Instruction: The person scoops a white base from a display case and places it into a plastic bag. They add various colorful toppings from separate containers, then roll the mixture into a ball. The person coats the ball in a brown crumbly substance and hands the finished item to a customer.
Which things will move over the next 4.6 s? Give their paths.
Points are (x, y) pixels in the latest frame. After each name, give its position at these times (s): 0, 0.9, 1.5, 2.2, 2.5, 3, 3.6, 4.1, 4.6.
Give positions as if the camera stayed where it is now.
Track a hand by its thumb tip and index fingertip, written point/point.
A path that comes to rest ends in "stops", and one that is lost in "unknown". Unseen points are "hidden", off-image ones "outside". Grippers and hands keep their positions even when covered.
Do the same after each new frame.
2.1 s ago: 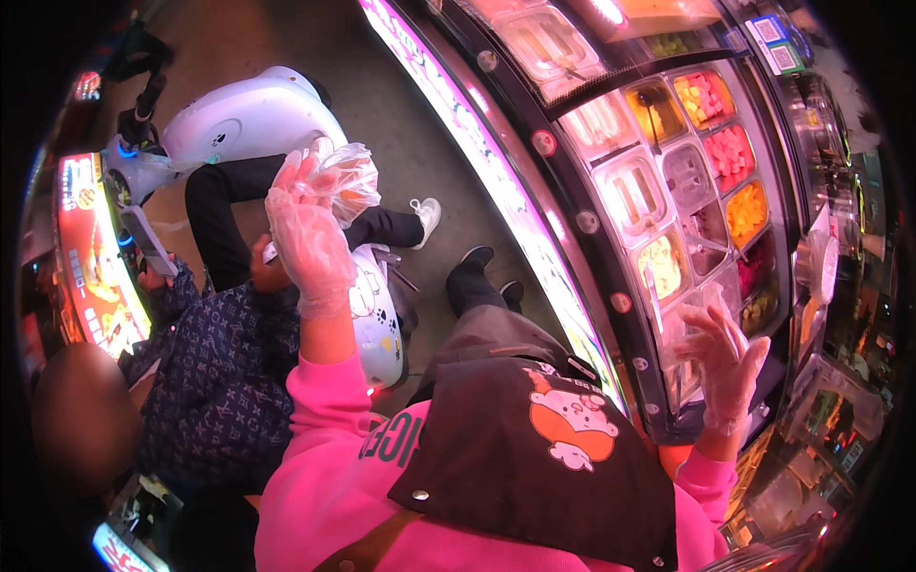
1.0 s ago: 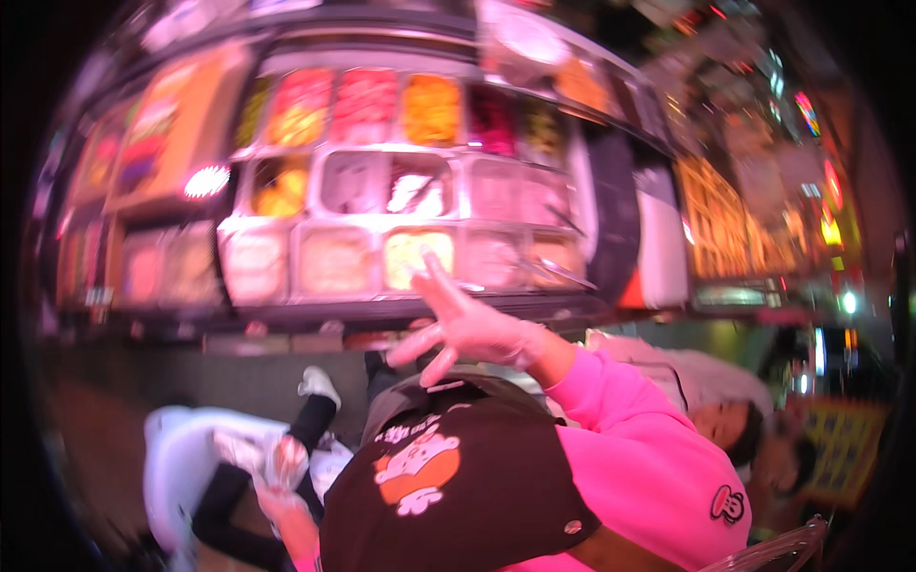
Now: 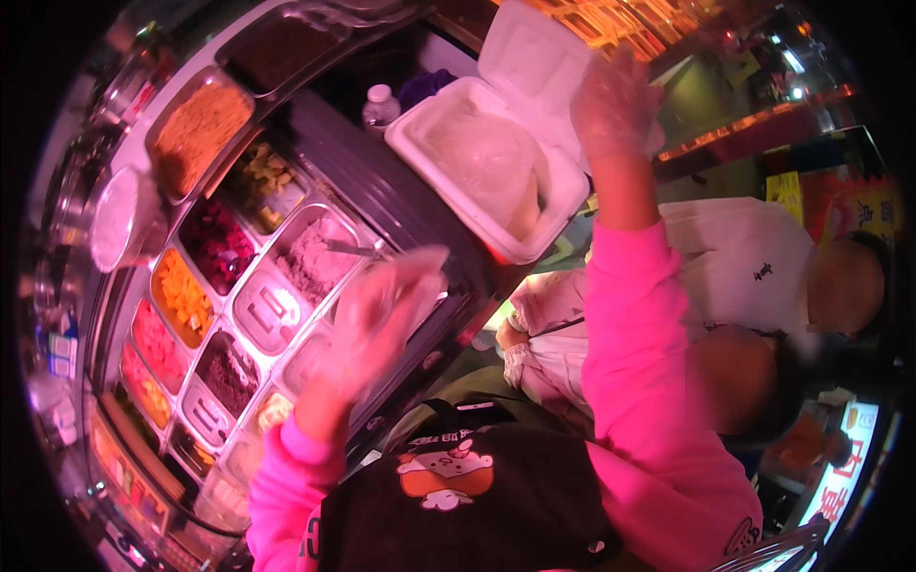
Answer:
white foam box lid: (555, 71) (570, 100) stops
translucent plastic bag: (479, 160) (456, 98) (383, 88) stops
clear plastic film sheet: hidden hidden (513, 141) (533, 157) (550, 156) (549, 167) (473, 186) (479, 178) (471, 157)
left hand: (425, 294)/(429, 278) (442, 43)/(437, 24) (493, 148)/(504, 123) (479, 115)/(483, 107) (528, 198)/(539, 172) (482, 190)/(488, 188) (431, 191)/(431, 178) (559, 183)/(555, 174) (540, 164)/(533, 134)
right hand: (586, 76)/(593, 66) (527, 85)/(517, 85) (512, 159)/(511, 161) (557, 171)/(562, 165) (579, 166)/(587, 168) (612, 170)/(615, 175) (467, 189)/(464, 187) (504, 193)/(504, 189) (542, 124)/(534, 120)

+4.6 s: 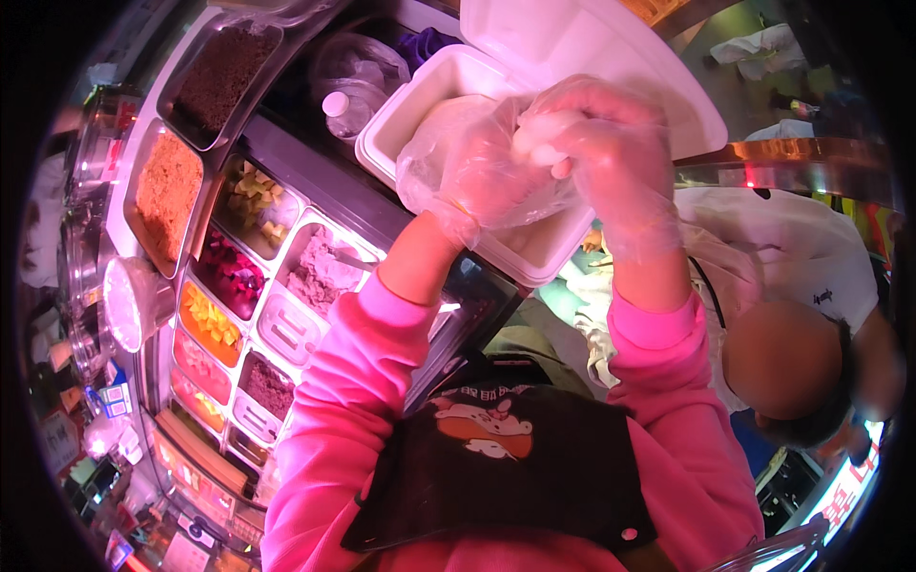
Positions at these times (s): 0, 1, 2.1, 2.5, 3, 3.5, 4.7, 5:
white foam box lid: (594, 64) (594, 64) (594, 64) (594, 64) (594, 64) (574, 64) (504, 151) (504, 151)
clear plastic film sheet: (465, 169) (462, 200) (487, 184) (478, 176) (483, 186) (549, 201) hidden hidden
white dough piece: (541, 143) (510, 178) (482, 162) (490, 146) (645, 163) (645, 219) (296, 466) (305, 453)
left hand: (557, 172)/(547, 122) (532, 208)/(515, 179) (508, 155)/(498, 135) (507, 151)/(495, 127) (514, 176)/(510, 146) (593, 205)/(582, 181) (278, 484)/(284, 458) (302, 460)/(298, 443)
right hand: (552, 130)/(539, 126) (542, 175)/(541, 167) (502, 156)/(495, 122) (466, 162)/(477, 136) (666, 123)/(632, 106) (656, 192)/(675, 142) (279, 448)/(287, 449) (295, 444)/(298, 445)

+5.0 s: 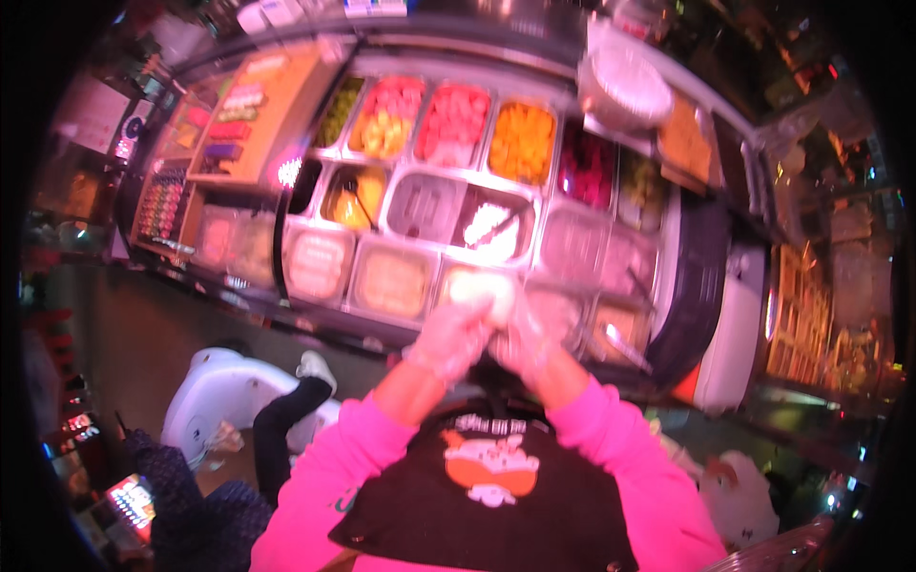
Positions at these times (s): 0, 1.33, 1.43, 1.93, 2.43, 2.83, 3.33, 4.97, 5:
white dough piece: (481, 293) (529, 343) (522, 336) (515, 365) (518, 362) (518, 365) (518, 361) (602, 270) (601, 270)
metal spatula with purple paste: (640, 286) (640, 286) (640, 286) (622, 274) (610, 264) (609, 268) (604, 263) (648, 282) (648, 283)
left hand: (478, 292)/(491, 282) (518, 374)/(540, 328) (509, 366)/(529, 319) (491, 330)/(512, 335) (481, 330)/(513, 334) (471, 334)/(516, 336) (482, 336)/(511, 333) (600, 244)/(609, 248) (599, 244)/(608, 247)
right hand: (496, 279)/(474, 279) (560, 284)/(525, 279) (599, 262)/(562, 264) (622, 280)/(627, 275) (600, 271)/(601, 274) (598, 269)/(598, 272) (594, 266)/(596, 264) (635, 317)/(647, 277) (633, 317)/(644, 279)

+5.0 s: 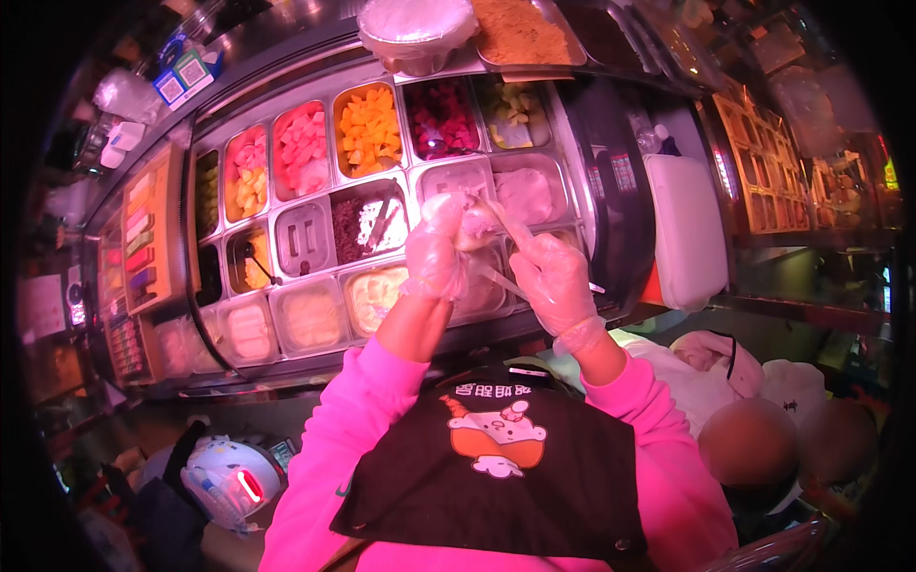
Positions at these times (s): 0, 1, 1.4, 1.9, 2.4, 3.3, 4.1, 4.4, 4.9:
white dough piece: (469, 223) (405, 230) (418, 229) (415, 223) (412, 239) (459, 242) (432, 241) (404, 248) (382, 259)
metal spatula with purple paste: (505, 222) (464, 234) (478, 245) (475, 233) (541, 191) (531, 184) (478, 261) (449, 261) (399, 287)
left hand: (452, 198)/(469, 195) (407, 213)/(406, 201) (390, 200)/(408, 200) (388, 201)/(405, 198) (412, 216)/(413, 234) (423, 217)/(465, 235) (398, 217)/(433, 214) (335, 246)/(410, 215) (380, 261)/(386, 231)
right hand: (521, 259)/(509, 215) (493, 273)/(484, 277) (514, 271)/(509, 285) (488, 261)/(480, 236) (546, 211)/(547, 217) (529, 200)/(532, 201) (501, 290)/(484, 271) (478, 297)/(470, 252) (438, 323)/(424, 282)

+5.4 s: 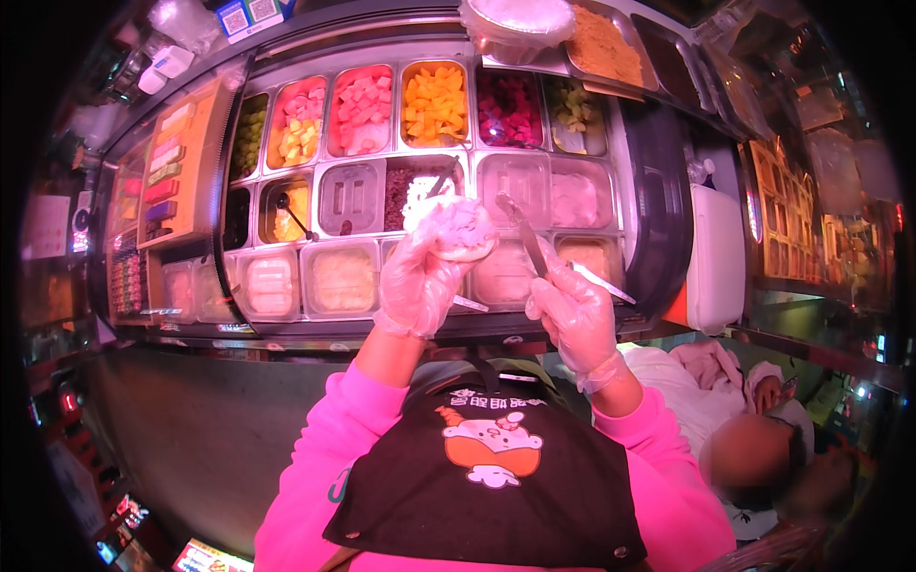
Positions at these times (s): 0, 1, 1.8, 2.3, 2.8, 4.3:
white dough piece: (458, 230) (457, 213) (466, 206) (479, 214) (524, 204) (523, 217)
metal spatula with purple paste: (525, 236) (577, 220) (549, 197) (552, 193) (591, 200) (565, 210)
left hand: (435, 223)/(453, 196) (465, 215)/(458, 194) (443, 189)/(463, 187) (451, 190)/(478, 196) (498, 177)/(530, 185) (520, 202)/(525, 194)
right hand: (536, 288)/(532, 250) (577, 242)/(572, 239) (548, 206)/(548, 208) (553, 207)/(553, 208) (597, 221)/(589, 212) (603, 263)/(596, 224)

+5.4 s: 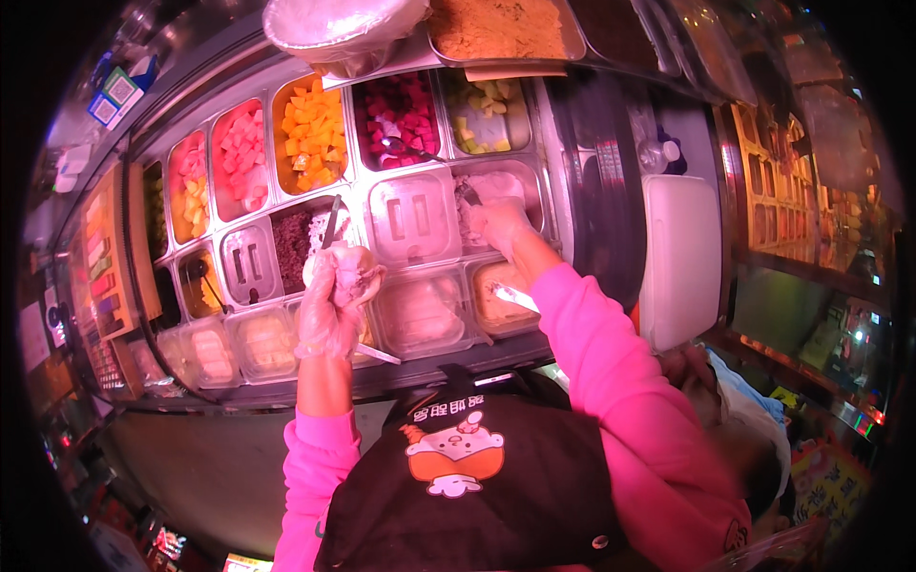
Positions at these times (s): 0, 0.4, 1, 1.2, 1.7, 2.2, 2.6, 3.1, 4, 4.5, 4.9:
white dough piece: (345, 275) (379, 269) (413, 244) (428, 250) (412, 282) (401, 322) (336, 330) (250, 377) (247, 364) (244, 315) (227, 326)
metal spatula with purple paste: (471, 196) (468, 194) (499, 218) (485, 268) (442, 332) (506, 234) (482, 235) (432, 250) stops
metal spatula with dark red paste: (332, 223) (332, 223) (332, 223) (332, 223) (332, 223) (332, 223) (332, 223) (341, 250) (341, 259) (284, 308) (288, 347)
left hand: (321, 258)/(338, 251) (327, 250)/(364, 238) (354, 224)/(411, 210) (366, 232)/(428, 215) (396, 274)/(412, 266) (389, 321)/(405, 301) (300, 299)/(329, 318) (214, 365)/(240, 357) (205, 362)/(237, 340) (241, 316)/(251, 292) (232, 316)/(229, 300)
right hand: (470, 212)/(472, 214) (477, 209)/(482, 217) (510, 230)/(507, 229) (501, 293)/(485, 263) (457, 340)/(450, 298) (505, 237)/(500, 234) (523, 224)/(522, 210) (364, 237)/(363, 228) (355, 263)/(361, 254) (316, 322)/(323, 329) (322, 360)/(325, 361)

